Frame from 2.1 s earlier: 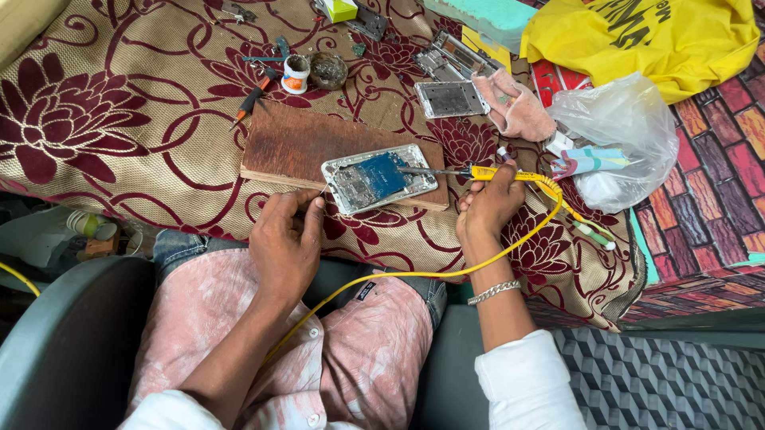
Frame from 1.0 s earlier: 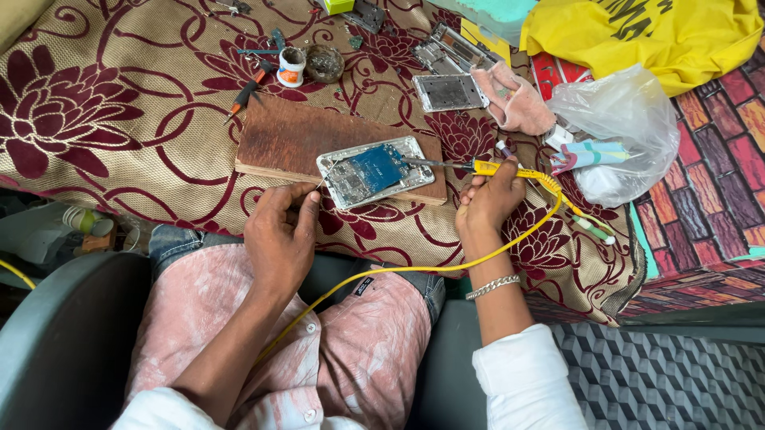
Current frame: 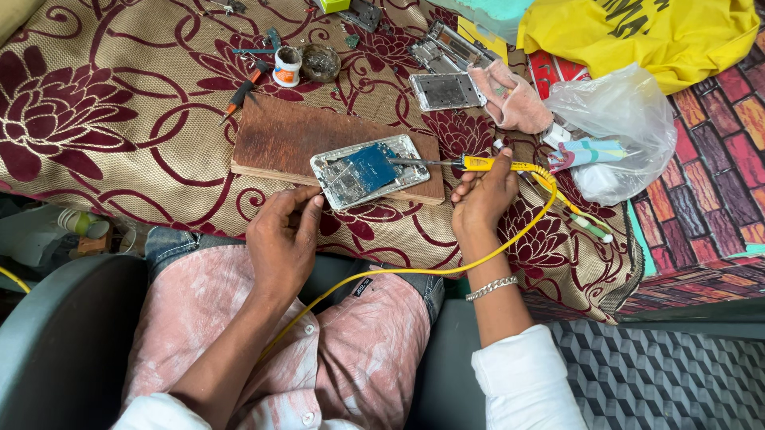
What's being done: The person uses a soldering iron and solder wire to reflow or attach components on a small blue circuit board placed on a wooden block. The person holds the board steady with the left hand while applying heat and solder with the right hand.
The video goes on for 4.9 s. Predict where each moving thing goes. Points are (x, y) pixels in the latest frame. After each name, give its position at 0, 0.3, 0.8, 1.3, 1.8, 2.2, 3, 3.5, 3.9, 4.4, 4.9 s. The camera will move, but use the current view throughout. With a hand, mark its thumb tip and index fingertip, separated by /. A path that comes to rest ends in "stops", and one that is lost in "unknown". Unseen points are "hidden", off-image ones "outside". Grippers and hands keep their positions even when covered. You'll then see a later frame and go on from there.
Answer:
right hand: (511, 151)/(488, 165) (515, 153)/(490, 162) (505, 154)/(487, 159) (502, 156)/(487, 159) (509, 158)/(493, 163) (511, 155)/(493, 161) (507, 155)/(490, 161) (507, 155)/(489, 162) (506, 156)/(490, 157) (510, 147)/(493, 156) (513, 138)/(497, 148)

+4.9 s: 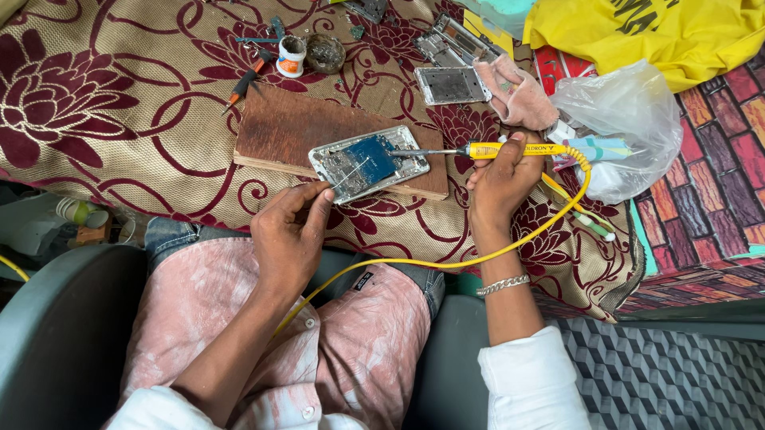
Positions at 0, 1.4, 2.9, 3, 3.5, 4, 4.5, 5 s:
yellow soldering iron: (478, 150) (473, 142) (466, 139) (471, 139) (477, 139) (479, 140) (461, 139) (471, 139)
left hand: (329, 195)/(326, 183) (330, 194)/(326, 184) (349, 203)/(357, 186) (345, 202)/(355, 186) (343, 201)/(354, 187) (344, 202)/(353, 191) (340, 200)/(352, 191) (336, 207)/(350, 193)
right hand: (519, 133)/(502, 144) (503, 119)/(503, 131) (492, 116)/(491, 132) (501, 113)/(499, 123) (512, 118)/(501, 129) (512, 122)/(499, 130) (485, 117)/(487, 132) (501, 115)/(496, 123)

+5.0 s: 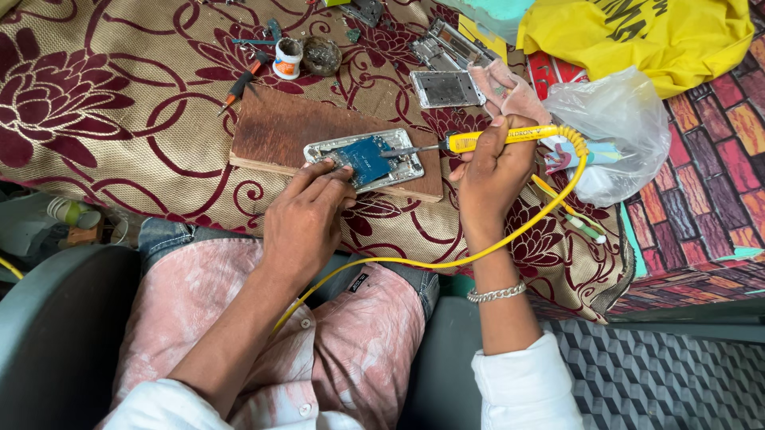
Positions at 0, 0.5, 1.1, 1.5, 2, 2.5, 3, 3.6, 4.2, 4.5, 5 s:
yellow soldering iron: (465, 142) (466, 143) (465, 145) (467, 156) (470, 182) (467, 185) (466, 188) (466, 184) (452, 183) (444, 182) (431, 183)
open phone with blue circuit board: (363, 162) (364, 163) (363, 163) (365, 163) (363, 162) (361, 159) (363, 160) (363, 158) (361, 154) (359, 153) (355, 148)
right hand: (495, 119)/(490, 127) (496, 119)/(495, 127) (498, 110)/(496, 119) (499, 136)/(497, 143) (496, 177)/(489, 179) (498, 182)/(482, 178) (496, 184)/(480, 182) (498, 178)/(479, 179) (476, 177)/(464, 176) (465, 177)/(456, 173) (444, 183)/(436, 177)

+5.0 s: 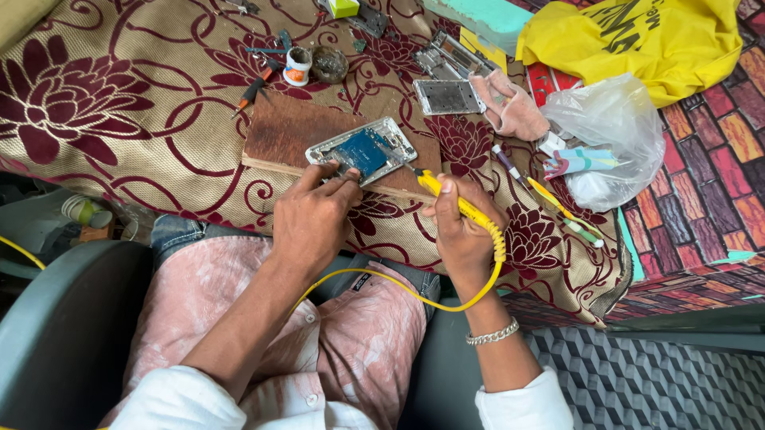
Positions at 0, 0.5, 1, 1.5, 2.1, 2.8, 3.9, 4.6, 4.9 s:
yellow soldering iron: (434, 185) (460, 178) (463, 176) (474, 180) (481, 188) (495, 193) (481, 176) (475, 171) (475, 173)
open phone with blue circuit board: (362, 153) (362, 154) (361, 155) (368, 162) (379, 161) stops
left hand: (342, 205)/(356, 189) (339, 208)/(358, 194) (333, 208)/(355, 188) (338, 201)/(351, 193) (351, 145)/(355, 139) (359, 141)/(357, 136) stops
right hand: (446, 185)/(439, 180) (488, 173)/(473, 175) (490, 169)/(472, 171) (509, 170)/(484, 178) (524, 174)/(491, 185) (520, 181)/(500, 194) (525, 170)/(492, 172) (514, 158)/(486, 167) (514, 161)/(488, 168)

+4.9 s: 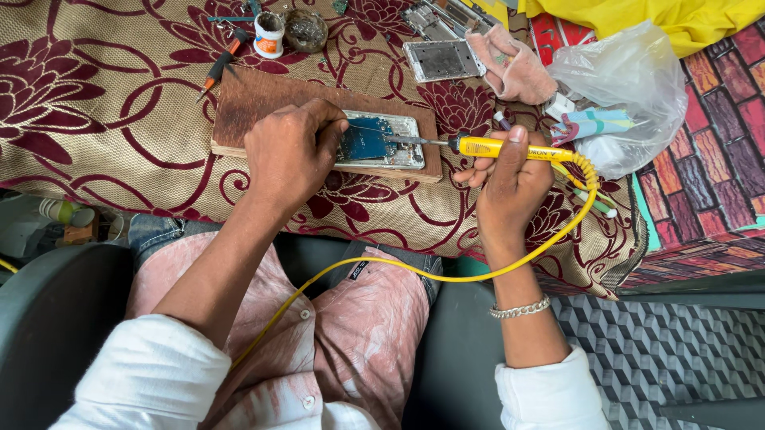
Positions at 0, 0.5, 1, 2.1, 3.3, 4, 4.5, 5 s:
thin solder wire: (363, 128) (364, 127) (375, 133) (354, 151) (362, 274) (373, 266) (446, 197) (449, 208)
left hand: (343, 124)/(335, 119) (343, 124)/(335, 119) (339, 118)/(330, 115) (345, 167)/(356, 166) (383, 223)/(395, 238) (383, 226)/(402, 246) (422, 261)/(443, 255) (418, 274)/(431, 279)
right hand: (521, 131)/(490, 141) (517, 132)/(488, 142) (508, 138)/(487, 146) stops

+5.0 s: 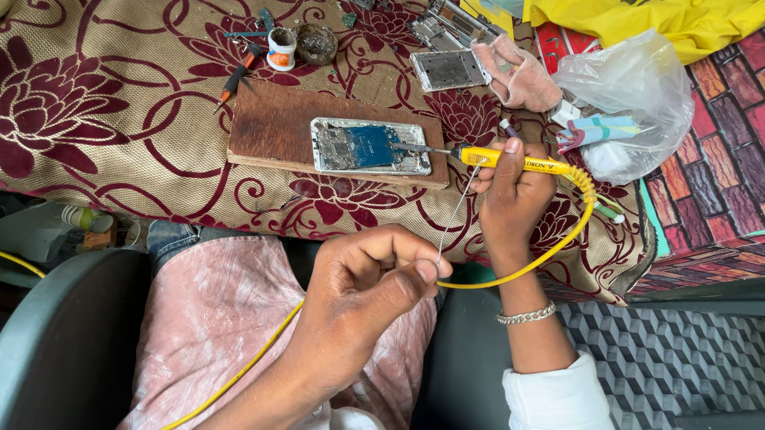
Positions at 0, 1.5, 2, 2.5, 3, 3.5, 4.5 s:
yellow soldering iron: (477, 156) (477, 156) (481, 154) (493, 160) (495, 157) (488, 158) (489, 161)
thin solder wire: (457, 209) (461, 219) (350, 123) (398, 130) (388, 130) stops
left hand: (428, 272)/(440, 276) (422, 276)/(435, 283) (369, 196)/(374, 182) (379, 121)/(380, 116) (372, 116)/(372, 114) (369, 121)/(369, 119) (372, 114)/(372, 113)
right hand: (513, 143)/(494, 154) (512, 142)/(492, 154) (523, 140)/(491, 150) (541, 147)/(502, 156) stops

